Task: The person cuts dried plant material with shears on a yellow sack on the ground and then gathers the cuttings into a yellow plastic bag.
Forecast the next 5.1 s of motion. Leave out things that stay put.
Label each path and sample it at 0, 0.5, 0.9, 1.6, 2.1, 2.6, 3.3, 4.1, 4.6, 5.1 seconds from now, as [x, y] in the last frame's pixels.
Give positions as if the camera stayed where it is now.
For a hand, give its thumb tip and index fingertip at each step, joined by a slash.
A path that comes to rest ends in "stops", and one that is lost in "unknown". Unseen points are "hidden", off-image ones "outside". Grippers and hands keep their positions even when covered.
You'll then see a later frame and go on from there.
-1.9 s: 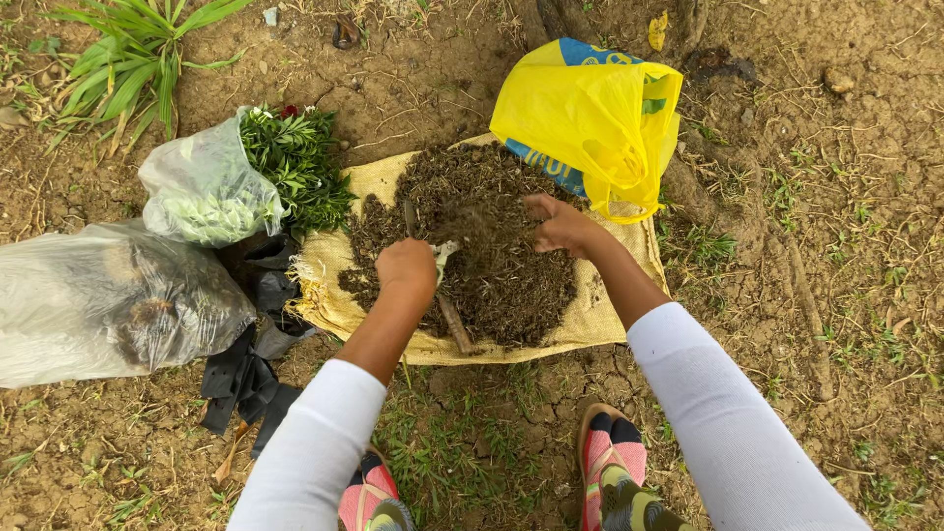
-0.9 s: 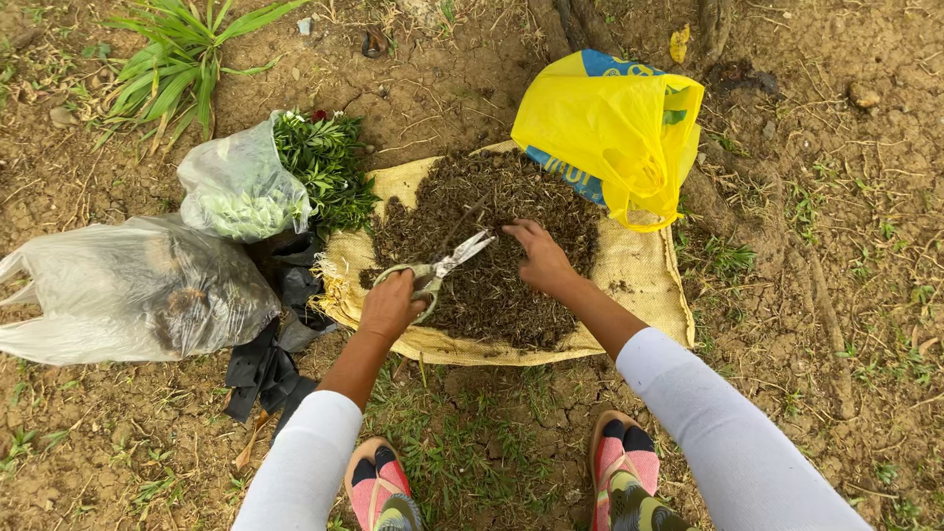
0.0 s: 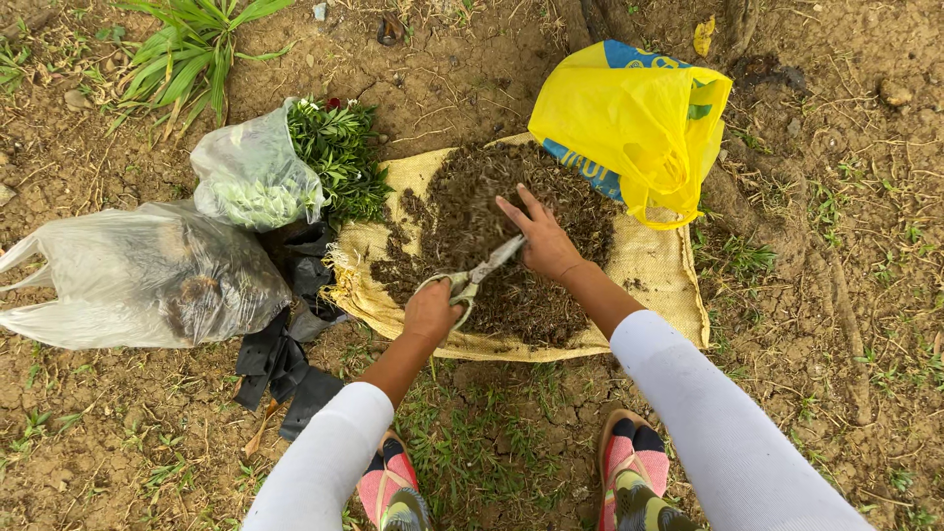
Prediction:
metal shears with pale green handles: [475, 277] [430, 230] [443, 239] [457, 279] [414, 272] [482, 284] [464, 287] [406, 289] [440, 243] [458, 246]
knife with wooden handle: hidden [425, 209] [437, 222] [455, 249] [411, 249] [432, 254] [461, 260] [400, 266] [398, 276] [398, 276]
left hand: [459, 307]/[448, 295] [418, 258]/[403, 247] [421, 258]/[417, 247] [425, 271]/[441, 243] [401, 299]/[388, 293] [465, 311]/[451, 307] [433, 276]/[452, 252] [391, 308]/[380, 293] [450, 266]/[427, 277] [476, 261]/[456, 285]
right hand: [532, 247]/[498, 202] [572, 232]/[562, 214] [561, 241]/[530, 181] [566, 241]/[540, 195] [579, 248]/[555, 193] [552, 256]/[551, 199] [568, 255]/[555, 212] [600, 251]/[587, 225] [584, 253]/[604, 228] [554, 251]/[574, 231]

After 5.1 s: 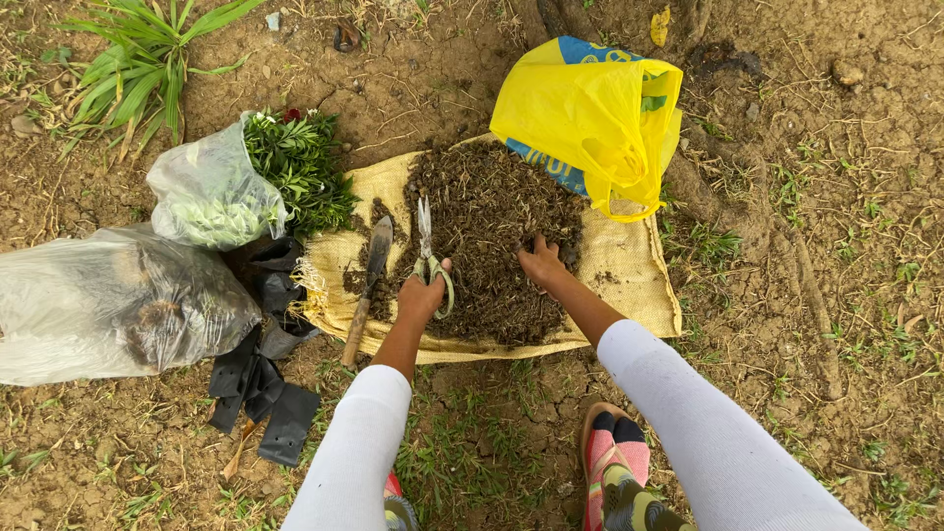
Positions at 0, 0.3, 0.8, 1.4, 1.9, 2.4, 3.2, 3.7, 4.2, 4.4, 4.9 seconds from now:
metal shears with pale green handles: [426, 252] [435, 252] [445, 249] [438, 226] [412, 245] [436, 280] [405, 248] [396, 231] [425, 239] [433, 250] [495, 304]
left hand: [445, 267]/[428, 292] [455, 261]/[439, 286] [463, 257]/[457, 284] [461, 235]/[449, 253] [427, 265]/[409, 277] [456, 289]/[432, 306] [418, 236]/[432, 267] [419, 236]/[416, 257] [439, 264]/[422, 273] [440, 276]/[428, 278] [498, 326]/[474, 322]
right hand: [522, 252]/[542, 230] [527, 242]/[549, 228] [517, 239]/[542, 227] [490, 237]/[519, 212] [514, 323]/[549, 257] [502, 321]/[540, 254] [475, 236]/[476, 235] [465, 336]/[448, 309] [499, 302]/[474, 293] [509, 280]/[477, 262] [521, 334]/[547, 268]

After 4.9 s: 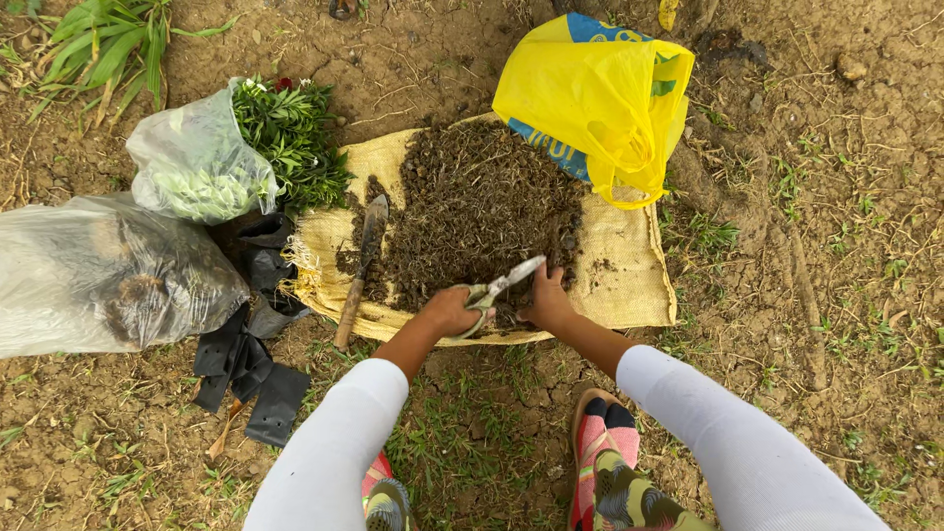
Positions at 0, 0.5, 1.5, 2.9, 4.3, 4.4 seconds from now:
metal shears with pale green handles: [493, 289] [484, 244] [433, 212] [403, 238] [432, 226] [428, 215]
left hand: [495, 312]/[470, 307] [493, 268]/[468, 272] [447, 234]/[433, 247] [421, 254]/[407, 270] [451, 223]/[463, 245] [444, 212]/[459, 228]
right hand: [518, 320]/[546, 254] [490, 268]/[512, 241] [497, 229]/[544, 202] [509, 302]/[557, 241] [487, 236]/[505, 194] [488, 231]/[498, 182]

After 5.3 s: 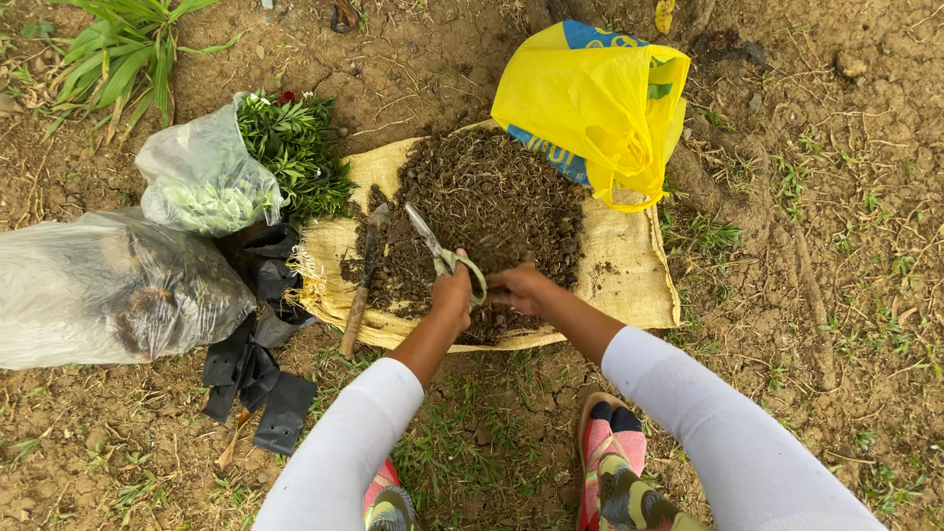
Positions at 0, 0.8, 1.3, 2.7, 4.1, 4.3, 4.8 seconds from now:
metal shears with pale green handles: [440, 255] [371, 225] [426, 238] [440, 241] [437, 192] [381, 214] [381, 249]
left hand: [461, 256]/[460, 280] [397, 231]/[400, 253] [447, 239]/[445, 264] [461, 246]/[464, 269] [445, 231]/[431, 232] [391, 245]/[378, 247] [380, 268]/[362, 269]
right hand: [486, 277]/[503, 272] [534, 260]/[555, 237] [512, 261]/[544, 246] [499, 289]/[481, 283] [475, 183]/[470, 180] [577, 135]/[611, 102] [600, 134]/[597, 131]

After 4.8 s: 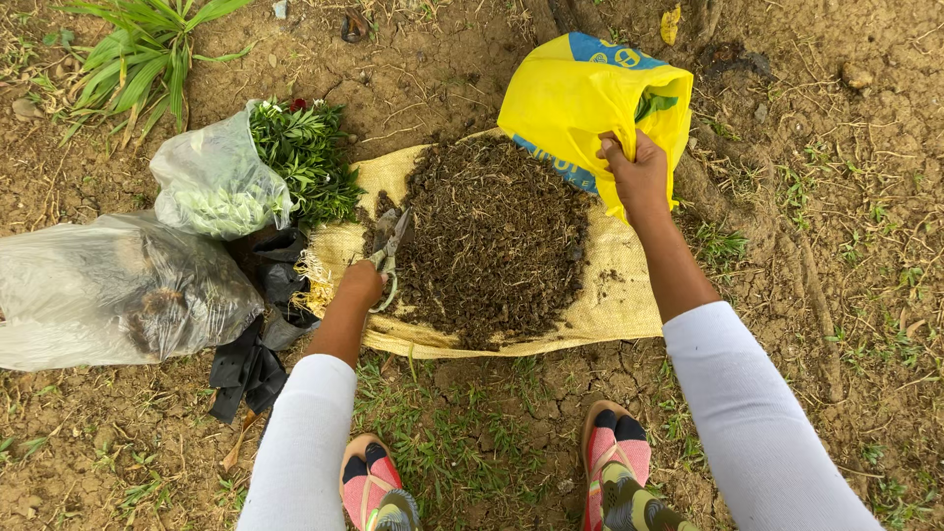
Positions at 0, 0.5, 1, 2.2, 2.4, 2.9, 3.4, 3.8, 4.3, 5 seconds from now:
yellow plastic bag with blue logo: [596, 114] [594, 115] [594, 115] [601, 111] [599, 122] [606, 143] [606, 181] [602, 179] [600, 176] [610, 180]
left hand: [386, 274]/[368, 275] [388, 270]/[366, 277] [379, 261]/[363, 261] [392, 265]/[374, 261] [523, 195]/[513, 183] [516, 165]/[528, 136] [610, 216]/[611, 214] [582, 207]/[586, 218] [565, 169]/[576, 168] [533, 145]/[548, 139]
right hand: [605, 144]/[602, 142] [468, 263]/[455, 249] [558, 234]/[562, 241] [616, 149]/[629, 131] [552, 181]/[555, 167] [546, 213]/[532, 205] [602, 173]/[603, 160] [543, 213]/[544, 192] [574, 201]/[573, 177] [579, 194]/[578, 188]

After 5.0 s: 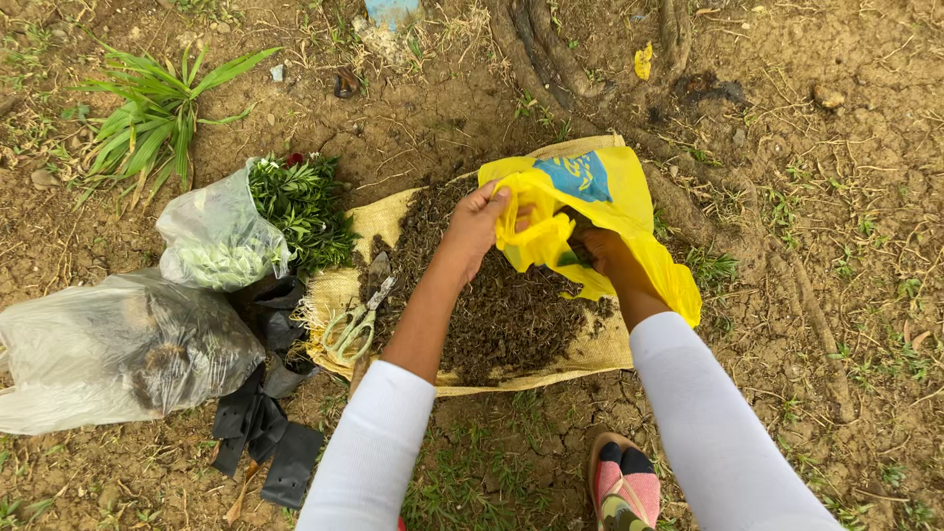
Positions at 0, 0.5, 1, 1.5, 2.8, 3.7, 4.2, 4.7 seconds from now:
metal shears with pale green handles: [367, 310] [367, 310] [367, 310] [367, 310] [367, 310] [366, 311] [363, 325] [445, 314]
yellow plastic bag with blue logo: [587, 217] [575, 186] [556, 201] [586, 184] [560, 147] stops
pile of soil and dried plant cuttings: [488, 282] [488, 282] [481, 288] [491, 283] [471, 286] [460, 282] stops
left hand: [509, 189]/[523, 182] [497, 149]/[471, 139] [457, 281]/[414, 250] [452, 282]/[426, 253] [435, 281]/[437, 256] [356, 339]/[345, 324] [375, 336]/[363, 348] [464, 333]/[434, 353]
right hand: [564, 228]/[563, 221] [514, 258]/[496, 238] [495, 272]/[480, 236] [572, 212]/[571, 196] [453, 303]/[450, 245] [443, 283]/[450, 262] [487, 295]/[459, 287] [482, 265]/[485, 248]

